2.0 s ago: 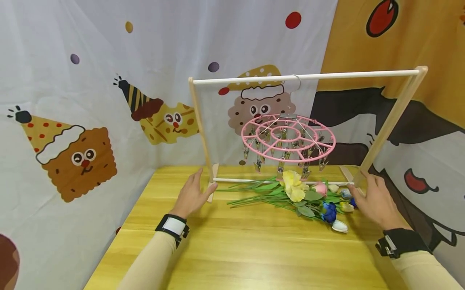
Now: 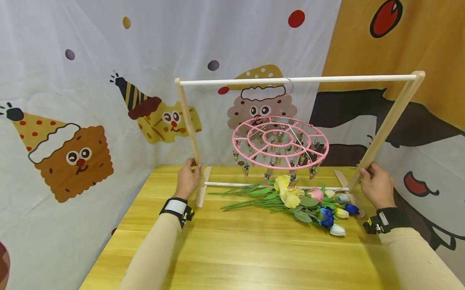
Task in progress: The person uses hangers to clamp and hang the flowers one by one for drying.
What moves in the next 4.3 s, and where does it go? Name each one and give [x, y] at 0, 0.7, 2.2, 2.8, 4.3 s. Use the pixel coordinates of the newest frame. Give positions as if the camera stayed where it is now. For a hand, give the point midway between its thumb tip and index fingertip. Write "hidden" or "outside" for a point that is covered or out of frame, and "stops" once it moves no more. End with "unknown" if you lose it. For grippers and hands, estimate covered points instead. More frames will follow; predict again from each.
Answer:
wooden rack with white rails: [294, 80] [284, 82] [266, 88] stops
round pink clip hanger: [280, 140] [272, 143] [255, 154] stops
pink rose with leafy stem: [306, 197] [300, 201] [288, 211] [288, 214] hidden
bunch of mixed artificial flowers: [292, 203] [287, 207] [275, 220] [274, 222] [272, 223]
left hand: [200, 162] [191, 166] [174, 177] [170, 180] [234, 212]
right hand: [367, 167] [360, 171] [348, 179] [348, 182] [293, 212]

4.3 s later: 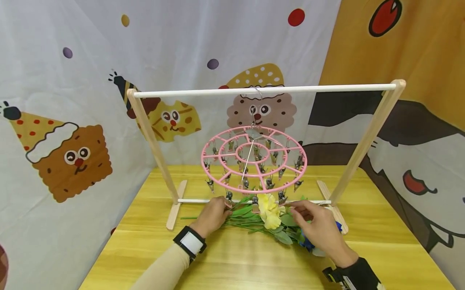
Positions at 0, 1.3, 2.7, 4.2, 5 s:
cream tulip with green stem: hidden [254, 202] [285, 204] [288, 208] [277, 208]
left hand: [234, 211] [229, 214] [247, 220] [243, 207] [251, 203]
right hand: [293, 210] [276, 232] [269, 226] [290, 205] [284, 208]

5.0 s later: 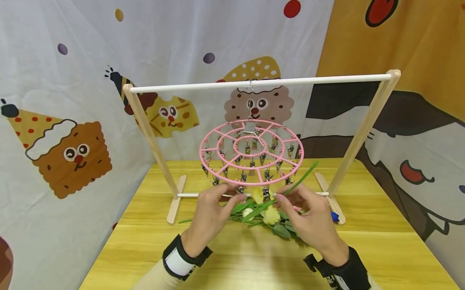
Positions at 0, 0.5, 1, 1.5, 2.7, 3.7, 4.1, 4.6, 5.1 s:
cream tulip with green stem: [275, 200] [268, 202] [265, 202] [262, 201] [260, 202] [255, 202] [249, 204] [237, 203] [227, 197]
left hand: [248, 195] [249, 194] [246, 193] [248, 194] [252, 193] [247, 190] [242, 189] [233, 186] [225, 182]
right hand: [281, 200] [275, 204] [271, 203] [268, 202] [266, 203] [266, 208] [269, 211] [277, 212] [279, 214]

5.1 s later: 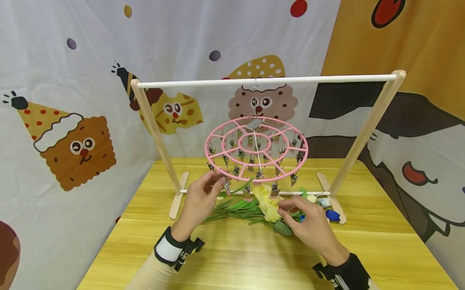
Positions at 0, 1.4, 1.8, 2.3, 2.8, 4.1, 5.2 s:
cream tulip with green stem: [231, 193] [220, 176] stops
pink rose with leafy stem: hidden [286, 206] [286, 206] [288, 205] [295, 202] [321, 213] [333, 206]
left hand: [229, 179] [218, 201] [229, 217] [229, 219] [234, 219] [247, 216] [219, 185]
right hand: [281, 212] [250, 216] [249, 216] [253, 214] [261, 213] [268, 215] [290, 192]

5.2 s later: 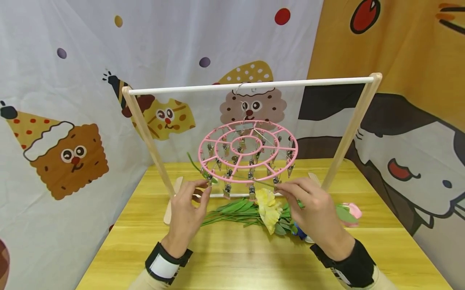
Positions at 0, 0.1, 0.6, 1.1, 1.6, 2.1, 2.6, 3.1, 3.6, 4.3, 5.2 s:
pink rose with leafy stem: [320, 202] [318, 202] [293, 199] [279, 206] [264, 206] [255, 202] stops
left hand: [211, 187] [213, 188] [236, 196] [251, 194] [253, 193] [252, 192] [247, 191] [243, 191] [247, 192] [250, 192] [254, 193]
right hand: [279, 191] [280, 189] [278, 183] [271, 180] [272, 184] [274, 185] [277, 192] [275, 194] [273, 195] [271, 196] [270, 201]

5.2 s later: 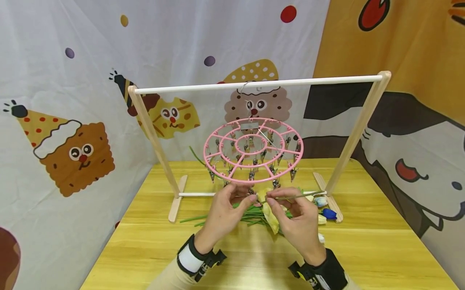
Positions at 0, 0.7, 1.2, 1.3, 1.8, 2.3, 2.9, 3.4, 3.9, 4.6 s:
pink rose with leafy stem: [261, 201] [261, 200] [254, 197] [253, 197] [243, 195] [235, 194] [223, 193] [218, 190] [215, 183] [215, 183]
left hand: [258, 193] [255, 191] [250, 190] [248, 190] [242, 187] [235, 182] [227, 179] [219, 176] [208, 178] [216, 203]
right hand: [274, 200] [276, 201] [278, 204] [278, 205] [279, 208] [281, 212] [283, 217] [283, 219] [282, 218] [271, 215]

